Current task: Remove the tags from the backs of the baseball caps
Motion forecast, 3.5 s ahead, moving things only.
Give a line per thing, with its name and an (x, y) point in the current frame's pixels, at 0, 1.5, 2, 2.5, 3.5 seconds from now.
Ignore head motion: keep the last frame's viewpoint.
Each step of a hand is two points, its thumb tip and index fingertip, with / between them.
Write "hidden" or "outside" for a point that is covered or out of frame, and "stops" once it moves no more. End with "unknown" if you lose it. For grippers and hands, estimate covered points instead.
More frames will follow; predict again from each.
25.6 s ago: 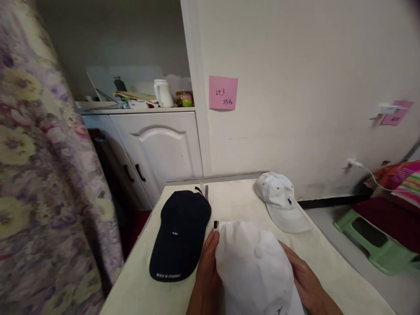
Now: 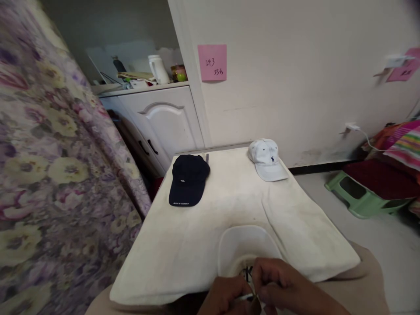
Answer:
right hand: (258, 301)/(260, 298) outside (267, 309)/(273, 313) (263, 296)/(271, 302) outside/(254, 313)

